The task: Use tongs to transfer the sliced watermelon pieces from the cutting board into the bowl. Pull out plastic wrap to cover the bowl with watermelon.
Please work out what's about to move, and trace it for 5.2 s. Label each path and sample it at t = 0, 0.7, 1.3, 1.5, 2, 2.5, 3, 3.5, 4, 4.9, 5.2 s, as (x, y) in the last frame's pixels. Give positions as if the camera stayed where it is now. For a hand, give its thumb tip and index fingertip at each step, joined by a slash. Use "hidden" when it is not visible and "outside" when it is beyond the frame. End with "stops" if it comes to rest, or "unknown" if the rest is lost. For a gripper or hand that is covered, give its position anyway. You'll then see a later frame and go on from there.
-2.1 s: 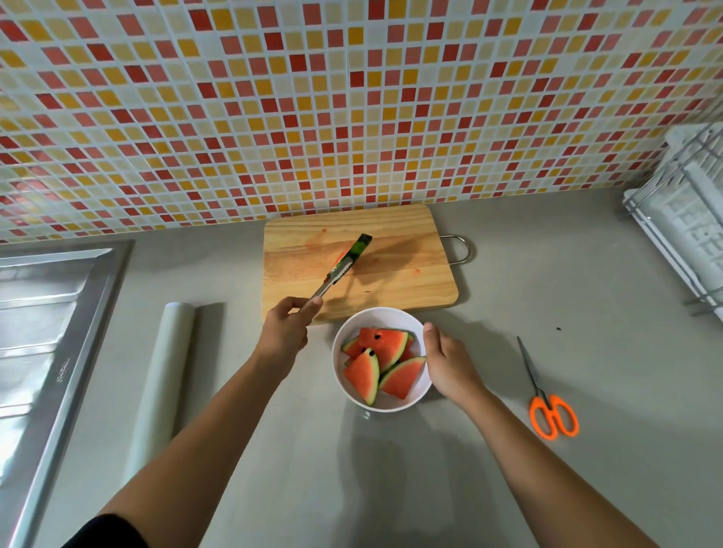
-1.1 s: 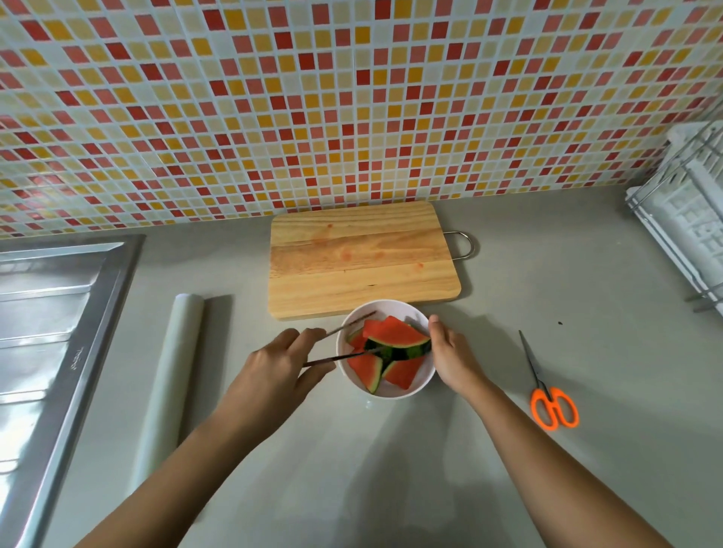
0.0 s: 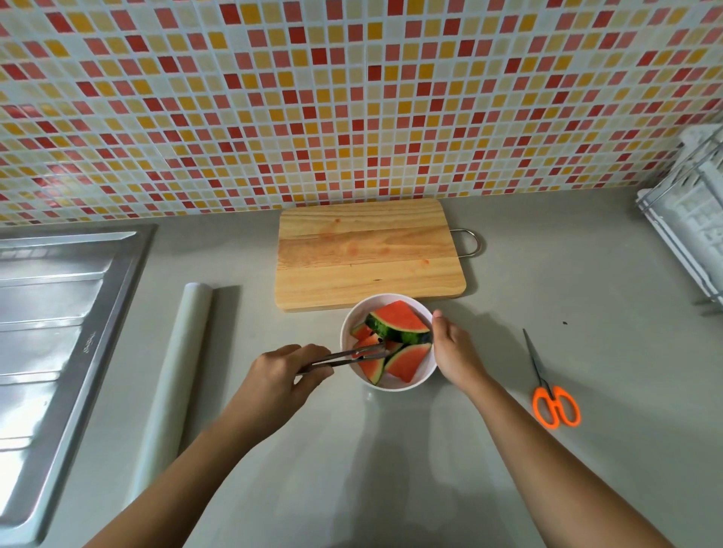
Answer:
metal tongs: (342, 358) (331, 340) (314, 310) (306, 271) (311, 239) (310, 245) stops
white bowl: (391, 342) (391, 342) (391, 342) (391, 342) (383, 344) (382, 343) (380, 380) (373, 384) stops
roll of plastic wrap: (172, 386) (172, 386) (172, 386) (172, 386) (172, 386) (172, 386) (172, 386) (172, 386) (183, 380) (161, 343) (136, 269)
left hand: (328, 366)/(330, 352) (322, 350)/(321, 338) (301, 333)/(305, 325) (295, 288)/(299, 299) (311, 252)/(300, 255) (315, 265)/(310, 266) (325, 344)/(342, 366) (267, 345)/(274, 378) (149, 374)/(152, 395) (141, 337)/(155, 356) (101, 268)/(127, 287)
right hand: (437, 310)/(432, 344) (437, 311)/(429, 343) (435, 313)/(427, 345) (429, 313)/(421, 343) (429, 315)/(416, 341) (428, 314)/(420, 343) (430, 341)/(421, 373) (427, 320)/(418, 323) (235, 417)/(243, 375) (240, 407)/(249, 380) (197, 359)/(192, 370)

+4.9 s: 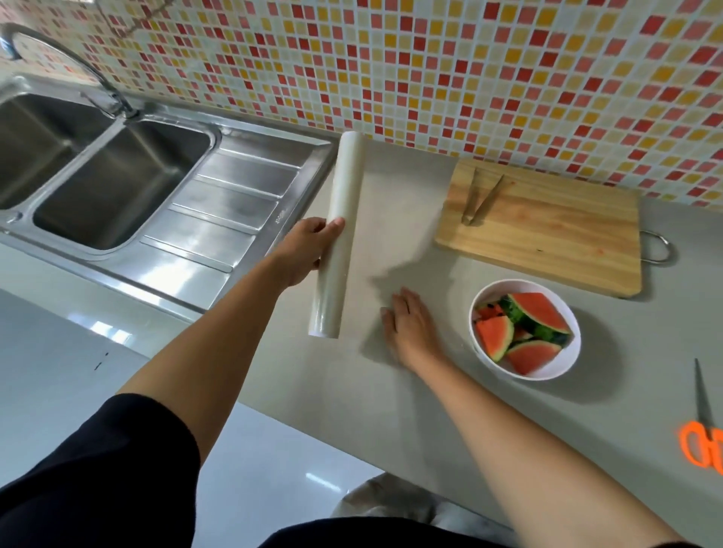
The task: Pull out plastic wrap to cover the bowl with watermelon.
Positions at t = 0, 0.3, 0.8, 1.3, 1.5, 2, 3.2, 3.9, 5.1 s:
roll of plastic wrap: (338, 234) (360, 162) (407, 116) (418, 126) (439, 124) (458, 130) (447, 237) (445, 262) (453, 275)
left hand: (343, 219)/(343, 239) (364, 144)/(366, 169) (412, 106)/(412, 123) (431, 105)/(421, 114) (454, 102)/(441, 112) (483, 118)/(459, 114) (463, 224)/(451, 216) (464, 255)/(454, 243) (482, 272)/(470, 253)
right hand: (385, 308)/(394, 292) (395, 245)/(382, 256) (411, 245)/(408, 253) (456, 250)/(445, 249) (466, 228)/(459, 232) (468, 232)/(463, 241) (525, 186)/(504, 187) (530, 188)/(533, 185) (571, 177)/(574, 171)

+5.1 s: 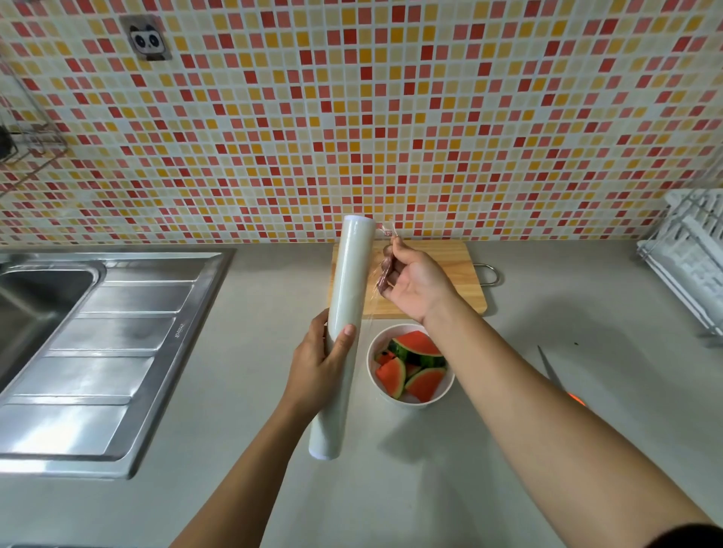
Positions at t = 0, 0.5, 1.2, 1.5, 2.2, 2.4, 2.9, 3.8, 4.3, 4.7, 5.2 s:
roll of plastic wrap: (342, 336) (334, 320) (303, 259) (292, 260) (330, 231) (333, 233) (327, 227) (336, 228) (345, 253) (336, 271) (337, 296)
left hand: (351, 326)/(343, 314) (344, 296)/(333, 299) (313, 245)/(293, 246) (299, 241)/(286, 253) (334, 211)/(330, 226) (338, 215)/(332, 223) (327, 203)/(325, 209) (339, 206)/(332, 218) (356, 215)/(343, 226) (351, 226)/(338, 234) (357, 266)/(336, 283)
right hand: (387, 244)/(385, 240) (401, 229)/(398, 234) (327, 275)/(315, 274) (310, 289)/(309, 293) (340, 287)/(350, 272) (346, 291)/(353, 282) (343, 283)/(344, 289) (359, 279)/(354, 297) (369, 299)/(357, 317) (380, 238)/(337, 255) (392, 264)/(375, 269)

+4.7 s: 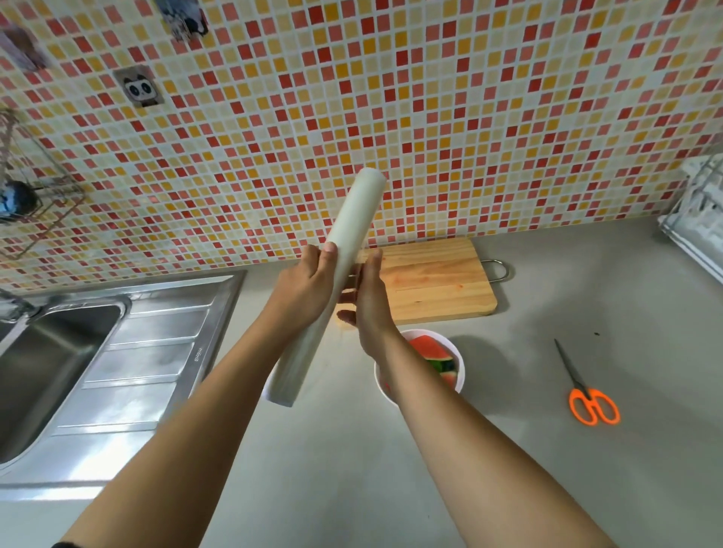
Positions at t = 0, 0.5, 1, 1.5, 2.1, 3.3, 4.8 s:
roll of plastic wrap: (328, 286) (333, 310) (351, 312) (356, 329) (365, 342) (358, 355) (328, 309)
left hand: (335, 241)/(328, 249) (349, 279)/(332, 297) (358, 279)/(346, 300) (364, 295)/(356, 320) (366, 311)/(363, 330) (357, 320)/(362, 338) (334, 298)/(320, 306)
right hand: (367, 249)/(330, 270) (386, 272)/(369, 279) (396, 255)/(372, 271) (381, 264)/(375, 273) (400, 263)/(379, 281) (398, 250)/(388, 246) (394, 299)/(381, 306)

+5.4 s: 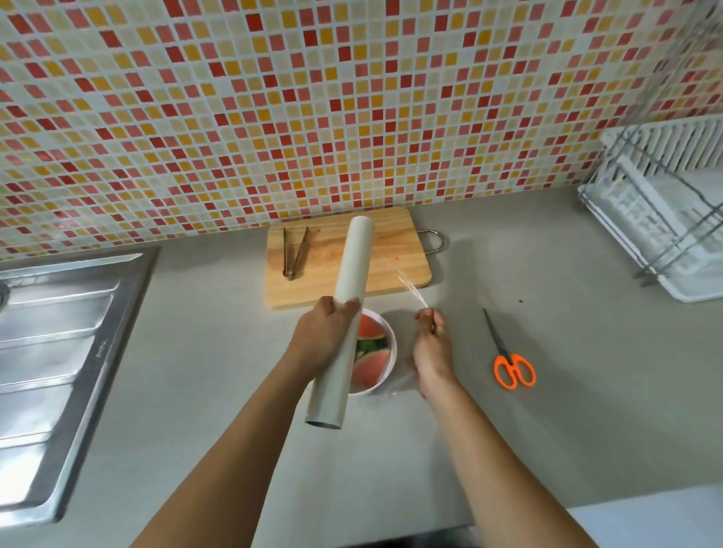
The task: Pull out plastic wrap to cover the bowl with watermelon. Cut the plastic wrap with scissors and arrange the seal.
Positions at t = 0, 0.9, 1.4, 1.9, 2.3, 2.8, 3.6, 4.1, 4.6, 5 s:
roll of plastic wrap: (343, 321) (333, 346) (311, 345) (289, 363) (287, 368) (278, 365) (277, 369) (280, 368) stops
orange-handled scissors: (506, 355) (506, 355) (506, 355) (506, 355) (506, 355) (506, 355) (506, 355) (510, 358) (419, 323) (351, 355)
left hand: (353, 295)/(342, 309) (344, 327)/(319, 340) (316, 324)/(305, 347) (305, 342)/(280, 356) (285, 347)/(284, 371) (277, 359)/(277, 371) (275, 373)/(271, 364) (278, 371)/(272, 361) (281, 370)/(276, 361) (284, 372)/(285, 371)
right hand: (425, 311)/(413, 318) (434, 334)/(423, 346) (425, 332)/(415, 342) (421, 333)/(411, 343) (418, 335)/(409, 346) (417, 337)/(407, 344) (445, 331)/(438, 329) (517, 378)/(522, 360) (418, 345)/(420, 321) (342, 372)/(348, 350)

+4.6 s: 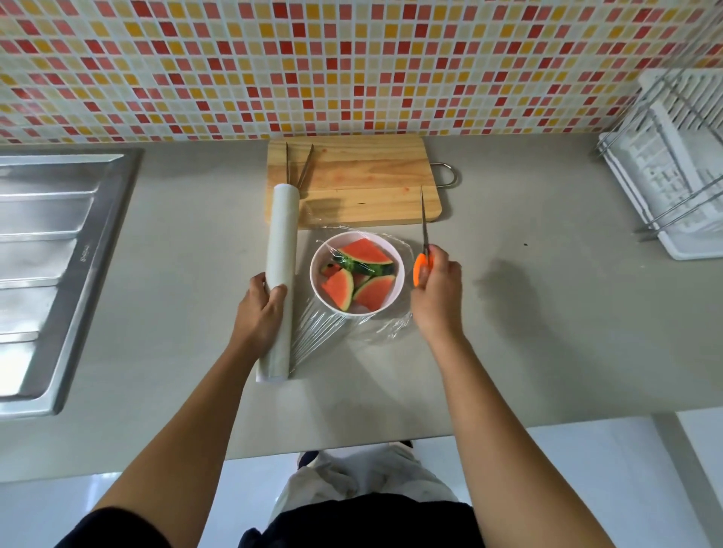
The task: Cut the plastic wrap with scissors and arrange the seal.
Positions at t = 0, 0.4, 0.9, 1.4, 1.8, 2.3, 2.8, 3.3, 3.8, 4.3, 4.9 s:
orange-handled scissors: (426, 249) (356, 274) (322, 324) (307, 418) (285, 429) (284, 390) (286, 375) (289, 354) (291, 340) (295, 321) (295, 298)
left hand: (280, 284)/(272, 277) (282, 288)/(281, 287) (290, 317)/(272, 324) (283, 308)/(275, 319) (278, 307)/(268, 317) (276, 307)/(270, 321) (276, 307)/(270, 322) (276, 308)/(270, 325) (275, 310)/(271, 324) (276, 312)/(274, 325) (272, 318)/(268, 333)
right hand: (424, 270)/(428, 247) (347, 289)/(353, 269) (309, 346)/(309, 332) (289, 436)/(298, 428) (271, 444)/(276, 449) (268, 402)/(274, 409) (267, 391)/(275, 392) (275, 365)/(284, 371) (275, 349)/(287, 359) (279, 328)/(287, 336) (278, 305)/(287, 311)

